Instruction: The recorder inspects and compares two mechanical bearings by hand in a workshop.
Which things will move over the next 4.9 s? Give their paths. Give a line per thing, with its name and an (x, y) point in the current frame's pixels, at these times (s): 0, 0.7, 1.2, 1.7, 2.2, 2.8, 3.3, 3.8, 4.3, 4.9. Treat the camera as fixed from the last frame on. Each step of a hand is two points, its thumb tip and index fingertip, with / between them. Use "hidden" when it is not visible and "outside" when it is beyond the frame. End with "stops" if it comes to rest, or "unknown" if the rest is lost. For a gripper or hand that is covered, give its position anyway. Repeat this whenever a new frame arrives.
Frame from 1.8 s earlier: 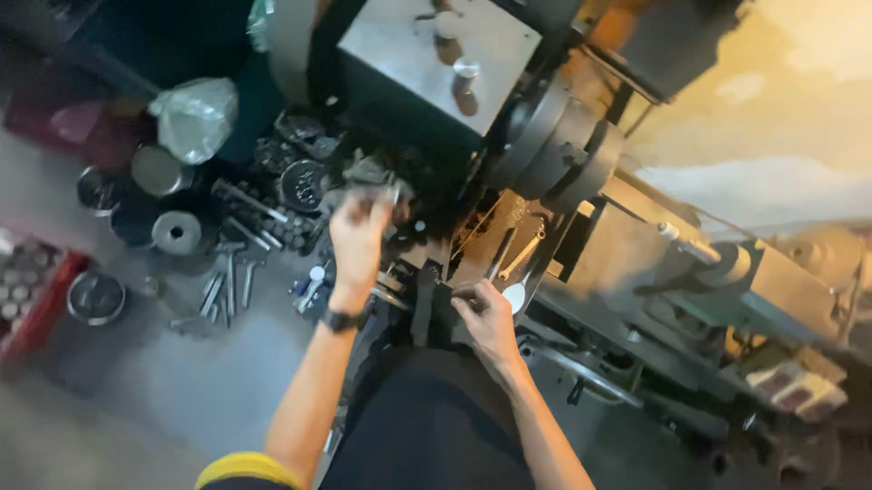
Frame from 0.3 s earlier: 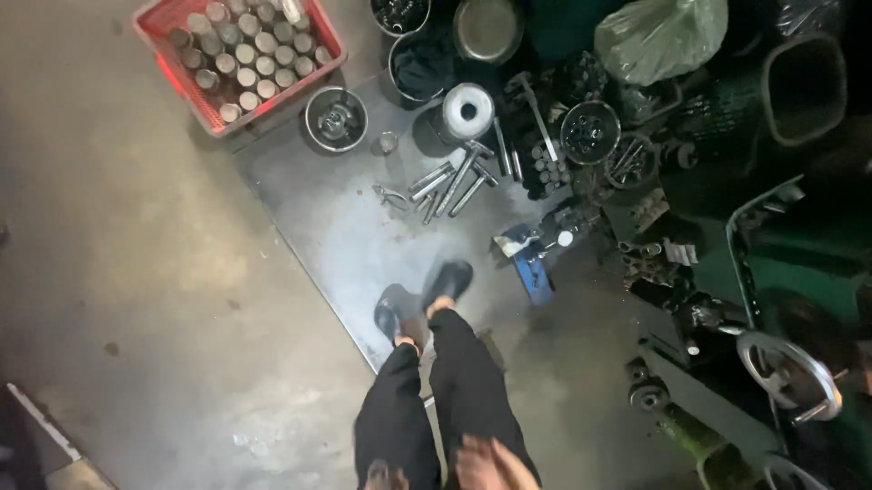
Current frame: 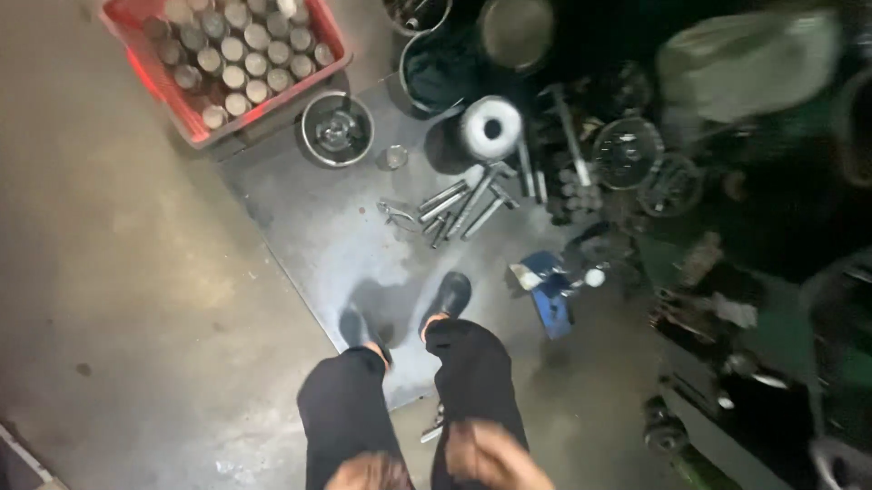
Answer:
small needle roller cage bearing: hidden (318, 237) (335, 250) (294, 259) (292, 278) (330, 269) (337, 276) (330, 269) (337, 270) (338, 269)
metal pliers: (398, 214) (398, 214) (398, 214) (398, 214) (363, 300) (383, 262) (366, 270) stops
small glass jar: (394, 161) (373, 231) (339, 274) (308, 275) stops
round metal jar lid: (395, 155) (375, 225) (350, 270) stops
left hand: (368, 480)/(387, 455) (349, 274)/(331, 234) (364, 288)/(341, 257) (336, 283)/(307, 254) (309, 279)/(311, 271) (337, 276)/(327, 254) (320, 275)/(339, 268) (321, 270)/(332, 261) (330, 273)/(342, 260) (332, 269)/(340, 263)
right hand: (480, 431)/(464, 442) (387, 248)/(385, 218) (351, 285)/(366, 256) (381, 282)/(384, 226) (376, 303)/(372, 290) (377, 276)/(368, 257) (366, 288)/(369, 281) (356, 287)/(353, 280) (363, 289)/(364, 286) (363, 288)/(368, 286)

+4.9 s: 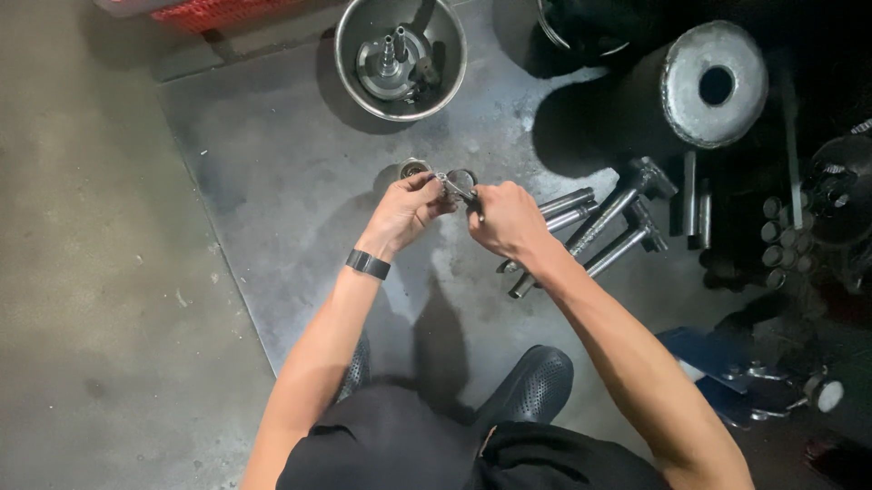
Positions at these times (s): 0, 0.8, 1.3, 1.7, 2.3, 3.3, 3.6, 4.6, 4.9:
right hand: (474, 213)/(477, 211) (473, 207)/(476, 202) (471, 202)/(471, 193) (470, 208)/(469, 205) stops

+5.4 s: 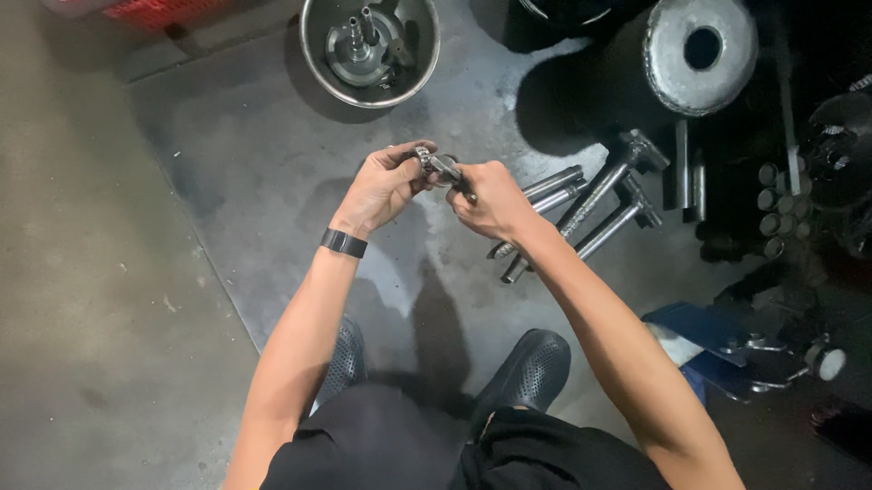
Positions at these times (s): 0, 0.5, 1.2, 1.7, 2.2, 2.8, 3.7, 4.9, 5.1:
small needle roller cage bearing: (424, 158) (423, 157) (423, 157) (425, 157) (394, 154) (405, 150) (426, 156) stops
left hand: (417, 162)/(430, 148) (419, 157)/(426, 150) (420, 158)/(425, 150) (418, 157)/(430, 151) (395, 154)/(394, 143) (406, 141)/(410, 134) (413, 148)/(436, 144) (423, 157)/(432, 148) (419, 160)/(434, 148)

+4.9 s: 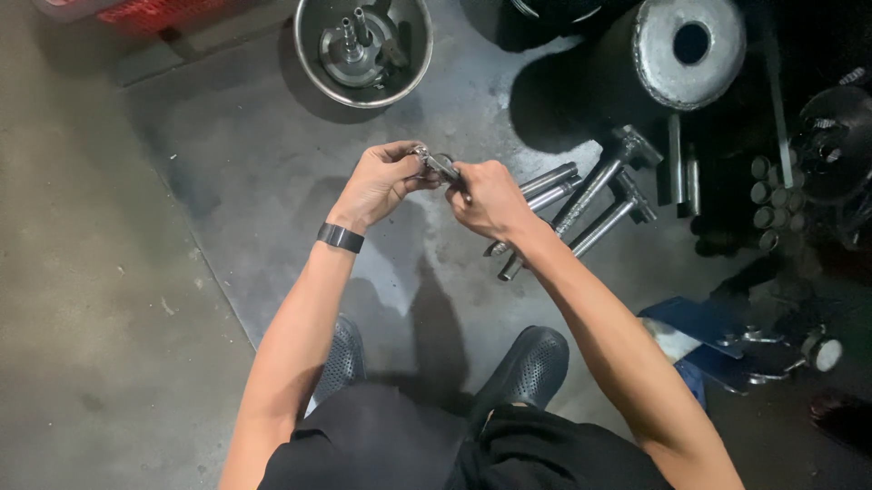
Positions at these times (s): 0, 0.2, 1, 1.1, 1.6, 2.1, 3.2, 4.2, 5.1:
small needle roller cage bearing: (421, 154) (420, 155) (426, 153) (426, 154) (423, 153) (421, 148) (424, 152) (393, 159) (489, 124)
metal pliers: (448, 171) (448, 173) (453, 171) (453, 171) (450, 170) (450, 169) (454, 173) (469, 170) (481, 147)
left hand: (418, 156)/(426, 147) (413, 159)/(428, 146) (419, 152)/(432, 145) (419, 151)/(427, 143) (414, 154)/(431, 144) (418, 152)/(428, 140) (422, 149)/(431, 146) (393, 149)/(392, 142) (470, 121)/(471, 107)
right hand: (455, 190)/(457, 185) (452, 194)/(447, 184) (454, 187)/(453, 183) (456, 188)/(457, 185) (454, 191)/(452, 186) (454, 187)/(453, 180) (460, 191)/(462, 192) (469, 184)/(469, 180) (486, 148)/(502, 92)

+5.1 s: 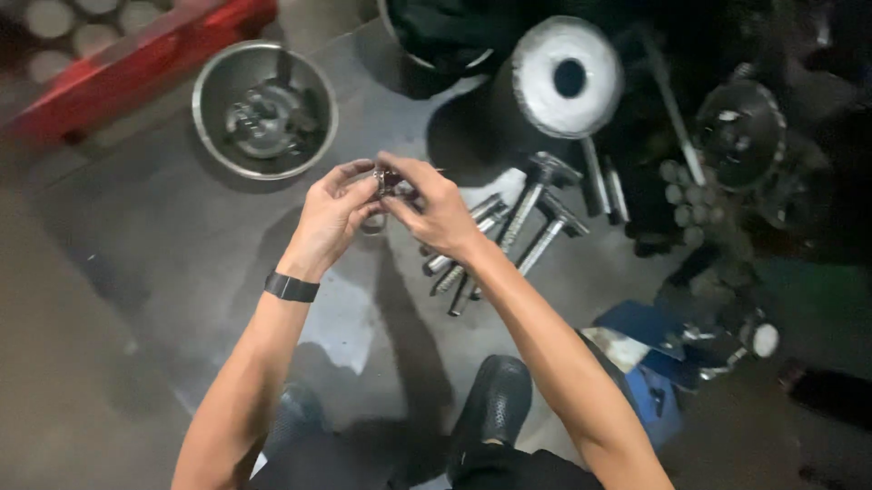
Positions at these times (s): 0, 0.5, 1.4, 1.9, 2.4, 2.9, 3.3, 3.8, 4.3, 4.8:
small needle roller cage bearing: (387, 180) (543, 97) (538, 90) stops
small glass jar: hidden hidden (337, 225) (356, 229) (344, 214) (416, 171) (301, 135) outside outside (3, 38)
round metal jar lid: (372, 222) (372, 222) (366, 217) (375, 220) (355, 211) (436, 164) (317, 127) outside outside outside
left hand: (368, 180)/(372, 163) (322, 211)/(329, 199) (349, 249)/(316, 202) (364, 255)/(345, 202) (358, 240)/(330, 185) (420, 204)/(409, 134) (196, 154)/(144, 97) (1, 109)/outside outside outside
right hand: (385, 206)/(387, 152) (526, 102)/(565, 64) (368, 242)/(359, 196) (372, 222)/(384, 210) (353, 236)/(356, 172) (413, 205)/(441, 128) (294, 163)/(289, 85) outside outside outside

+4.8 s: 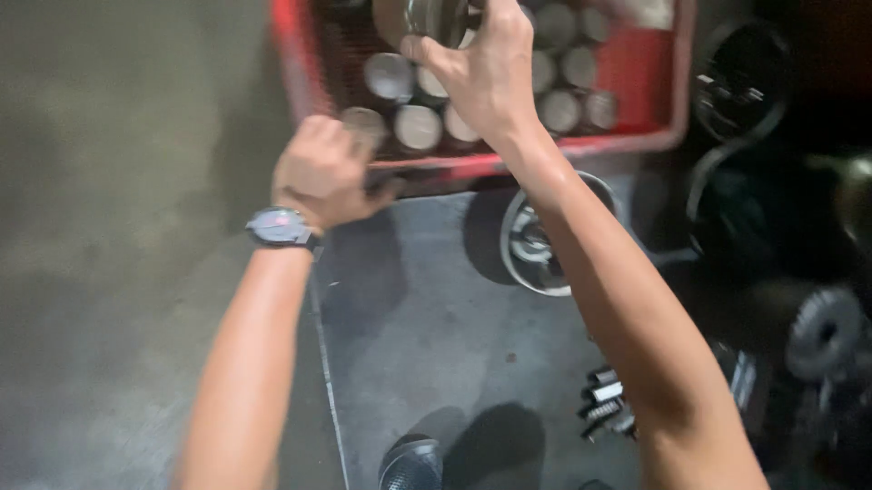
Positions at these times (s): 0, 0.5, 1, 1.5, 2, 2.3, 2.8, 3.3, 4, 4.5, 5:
small glass jar: (431, 19) (683, 376) (613, 376) (590, 380) (585, 378) (595, 380) (605, 388) (603, 392) (606, 399) (591, 399) (561, 338)
round metal jar lid: (450, 11) (709, 381) (633, 378) (631, 384) (606, 360) (587, 359) (585, 365) (581, 368) (584, 374) (574, 375) (570, 351)
left hand: (393, 184)/(361, 148) (583, 380)/(608, 349) (613, 408)/(645, 377) (592, 410)/(624, 377) (584, 409)/(622, 392) (591, 409)/(613, 383) (593, 419)/(613, 387) (589, 423)/(606, 391) (597, 434)/(612, 398) (586, 437)/(595, 404) (574, 374)/(577, 358)
right hand: (414, 44)/outside (707, 423)/(744, 381) (651, 408)/(640, 388) (633, 427)/(651, 390) (615, 392)/(633, 358) (585, 386)/(600, 350) (583, 392)/(596, 354) (582, 390)/(595, 356) (583, 397)/(596, 361) (577, 398)/(585, 362) (582, 382)/(607, 350)

